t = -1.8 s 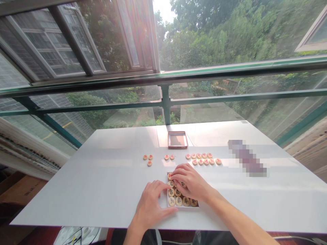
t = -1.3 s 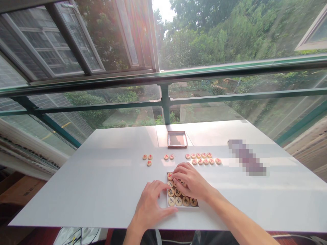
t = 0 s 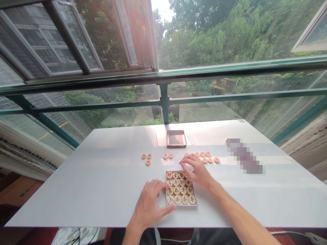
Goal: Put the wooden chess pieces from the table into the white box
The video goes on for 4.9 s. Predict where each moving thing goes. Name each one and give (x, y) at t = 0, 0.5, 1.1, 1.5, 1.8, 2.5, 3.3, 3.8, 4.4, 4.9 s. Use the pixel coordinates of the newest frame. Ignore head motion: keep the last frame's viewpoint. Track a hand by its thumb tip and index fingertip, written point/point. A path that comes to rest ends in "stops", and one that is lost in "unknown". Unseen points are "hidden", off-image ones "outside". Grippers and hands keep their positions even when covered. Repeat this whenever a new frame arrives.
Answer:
round wooden chess piece with red character: (192, 155) (192, 155) (192, 155) hidden hidden hidden (178, 160) (178, 161) (177, 164) (176, 170)
left hand: (173, 206)/(169, 190) (171, 200)/(170, 189) (170, 198)/(169, 190) (170, 198)/(169, 189) (170, 198)/(169, 190) (170, 198)/(169, 190) (172, 201)/(173, 181) (173, 200)/(173, 180) (172, 198)/(173, 180) (173, 198)/(172, 180)
right hand: (183, 164)/(181, 167) (181, 167)/(179, 170) (196, 157)/(193, 157) (195, 156)/(189, 155) (191, 153)/(187, 151) (184, 154)/(181, 152) (179, 164)/(176, 163) (179, 166)/(177, 166) (181, 167)/(176, 167) (182, 177)/(177, 179)

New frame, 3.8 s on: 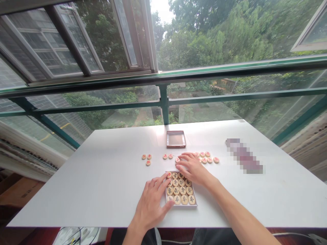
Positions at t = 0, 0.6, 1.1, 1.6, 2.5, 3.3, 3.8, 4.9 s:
round wooden chess piece with red character: (178, 161) (176, 164) (176, 170) (176, 171) (176, 174) (177, 175) (179, 168) (181, 167)
right hand: (179, 166)/(177, 167) (181, 167)/(176, 167) (182, 178)/(177, 179) (182, 178)/(178, 180) (179, 178)/(175, 176) (179, 179)/(177, 178) (182, 168)/(176, 167) (181, 168)/(180, 170)

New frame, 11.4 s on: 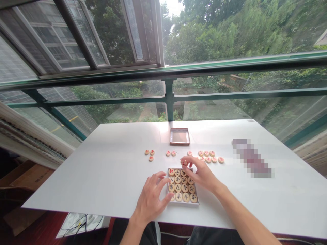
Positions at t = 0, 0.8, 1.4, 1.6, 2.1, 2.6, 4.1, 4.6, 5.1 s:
round wooden chess piece with red character: (184, 163) (185, 164) (186, 164) (186, 164) (185, 165) (183, 166) (178, 172) (175, 178) (174, 180)
right hand: (186, 166)/(181, 163) (186, 165)/(182, 165) (186, 164)/(182, 163) (187, 165)/(182, 164) (186, 165)/(181, 164) (185, 169)/(180, 168) (181, 175)/(177, 175) (178, 180)/(175, 180) (177, 181)/(176, 181)

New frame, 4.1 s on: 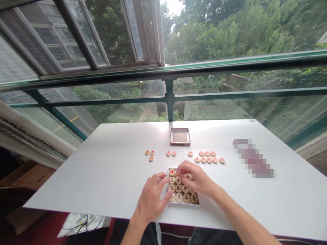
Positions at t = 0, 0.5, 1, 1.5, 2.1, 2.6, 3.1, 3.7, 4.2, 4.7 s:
round wooden chess piece with red character: (179, 173) (175, 179) (174, 180) (174, 181) stops
right hand: (181, 175)/(178, 175) (179, 180)/(176, 181) (177, 181)/(177, 182) (177, 182)/(180, 183) (179, 180)/(177, 181) (180, 179)/(174, 179) (181, 178)/(173, 178) (182, 173)/(176, 172) (185, 168)/(180, 168) (193, 158)/(188, 155)

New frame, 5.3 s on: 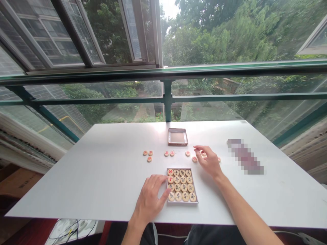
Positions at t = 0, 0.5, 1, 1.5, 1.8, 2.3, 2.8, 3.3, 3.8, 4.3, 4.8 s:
round wooden chess piece with red character: (188, 154) (188, 154) (188, 154) (188, 155) (188, 154) (188, 153) (189, 155) (187, 158) (188, 161) (186, 158) (186, 158)
right hand: (197, 151)/(194, 148) (189, 156)/(186, 154) (189, 156)/(187, 157) (188, 157)/(186, 157) (189, 157)/(186, 154) (190, 156)/(186, 151) (190, 156)/(186, 153) (188, 157)/(185, 158) (187, 157)/(185, 157) (188, 157)/(186, 153) (188, 157)/(186, 153)

